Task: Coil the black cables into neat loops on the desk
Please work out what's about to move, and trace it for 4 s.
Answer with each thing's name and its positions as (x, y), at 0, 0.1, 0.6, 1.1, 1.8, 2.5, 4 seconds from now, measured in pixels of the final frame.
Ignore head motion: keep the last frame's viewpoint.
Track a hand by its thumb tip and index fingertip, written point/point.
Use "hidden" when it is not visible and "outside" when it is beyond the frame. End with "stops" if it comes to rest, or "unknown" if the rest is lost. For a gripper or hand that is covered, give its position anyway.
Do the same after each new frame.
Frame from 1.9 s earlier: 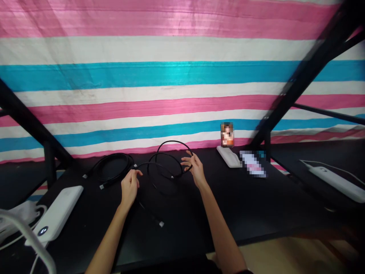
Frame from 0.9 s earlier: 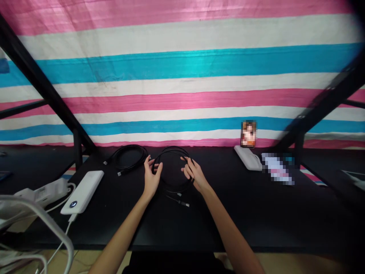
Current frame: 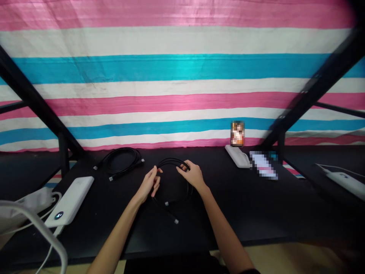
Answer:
black cable: (173, 181) (173, 182) (171, 176) (175, 165) (173, 179) (172, 182) (160, 165)
left hand: (157, 167)/(164, 173) (160, 168)/(163, 172) (160, 168)/(157, 176) (168, 172)/(163, 169) (163, 172)/(161, 180) (158, 168)/(159, 178) (149, 166)/(142, 179)
right hand: (178, 168)/(182, 168) (178, 167)/(182, 171) (182, 164)/(191, 172) (191, 164)/(198, 172) (184, 159)/(180, 156) (181, 163)/(180, 169) (167, 172)/(161, 178)

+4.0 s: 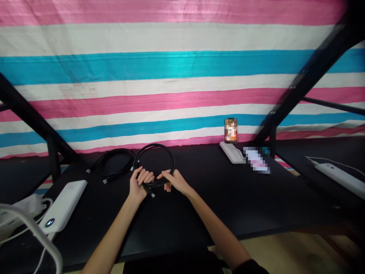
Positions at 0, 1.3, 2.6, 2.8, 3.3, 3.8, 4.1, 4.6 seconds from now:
black cable: (154, 165) (167, 178) (166, 171) (165, 172) (161, 169) (169, 167) (168, 174) (172, 168)
left hand: (143, 167)/(137, 181) (157, 173)/(151, 186) (153, 168)/(153, 176) (153, 168)/(153, 173) (150, 167)/(150, 172) (161, 172)/(166, 175) (168, 181)/(176, 180) (180, 173)/(184, 171)
right hand: (161, 172)/(156, 178) (175, 160)/(175, 167) (174, 162)/(173, 165) (175, 165)/(175, 169) (172, 172)/(174, 167) (180, 162)/(182, 158) (183, 160)/(183, 157) (196, 159)/(196, 154)

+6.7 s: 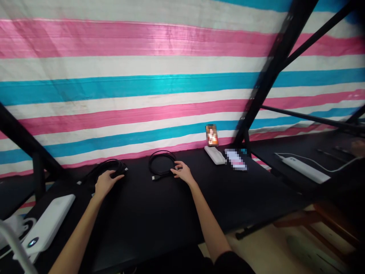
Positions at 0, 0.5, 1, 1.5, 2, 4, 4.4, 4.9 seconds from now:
black cable: (104, 172) (97, 163) (88, 155) (134, 162) (132, 165) (209, 228) (166, 269) outside
left hand: (122, 175)/(117, 173) (100, 162)/(99, 164) (75, 153)/(79, 161) (118, 161)/(121, 169) (117, 168)/(121, 171) unknown
right hand: (172, 169)/(174, 163) (176, 165)/(179, 161) (174, 161)/(174, 158) (158, 174)/(156, 168) (153, 173)/(152, 166) (236, 197)/(229, 193) (185, 217)/(179, 215) (184, 232)/(182, 235)

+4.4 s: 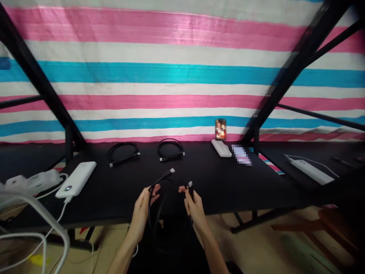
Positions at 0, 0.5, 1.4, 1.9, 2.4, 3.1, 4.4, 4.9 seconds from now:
black cable: (170, 213) (171, 233) (205, 192) (193, 181) (189, 182) (185, 184) (174, 188) (174, 185)
left hand: (148, 189)/(154, 188) (153, 201)/(159, 206) (135, 171)/(135, 175) (142, 166)/(142, 170) (145, 168)/(146, 176) (156, 171)/(155, 175) (164, 173)/(160, 174) (157, 170)/(153, 173)
right hand: (187, 188)/(181, 189) (186, 197)/(183, 201) (221, 179)/(213, 181) (213, 171)/(206, 175) (209, 172)/(203, 176) (208, 172)/(201, 176) (191, 170)/(186, 175) (193, 170)/(190, 176)

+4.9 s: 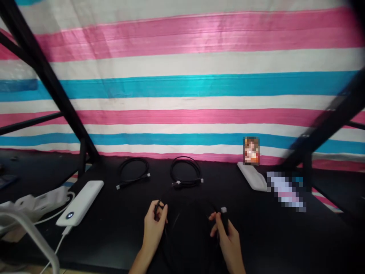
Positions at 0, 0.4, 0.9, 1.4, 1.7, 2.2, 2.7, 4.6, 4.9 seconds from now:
black cable: (189, 232) (194, 230) (191, 232) (192, 239) (187, 227) (216, 231) (187, 231) (183, 250) (182, 240)
left hand: (168, 205)/(163, 207) (152, 205)/(151, 210) (153, 207)/(153, 210) unknown
right hand: (217, 214)/(211, 219) (233, 217)/(228, 215) (233, 216)/(222, 213) (220, 216)/(212, 210) (253, 218)/(242, 215) (352, 257)/(341, 258) (220, 205)/(211, 197) (193, 218)/(198, 201) (197, 212)/(198, 196)

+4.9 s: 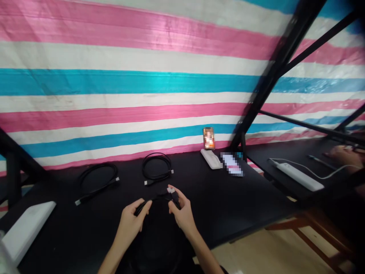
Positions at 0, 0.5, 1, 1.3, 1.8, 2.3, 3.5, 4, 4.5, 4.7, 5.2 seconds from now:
black cable: (155, 230) (156, 187) (152, 196) (154, 199) (155, 199) (156, 190) (156, 200) (156, 194) (153, 177) (148, 177) (148, 180)
left hand: (150, 202)/(146, 213) (149, 178)/(147, 181) (136, 175)/(141, 188) (139, 178)/(144, 188) (143, 181)/(146, 184) (141, 179)/(144, 179) (141, 180)/(150, 185) (146, 185)/(149, 182) (139, 180)/(144, 179) (133, 179)/(138, 182) (130, 176)/(133, 190)
right hand: (167, 201)/(168, 186) (172, 158)/(169, 162) (163, 165)/(159, 170) (163, 168)/(161, 172) (163, 168)/(162, 168) (169, 165)/(168, 167) (158, 179)/(156, 169) (163, 172)/(164, 169) (170, 165)/(170, 164) (164, 168)/(164, 170) (161, 171)/(164, 177)

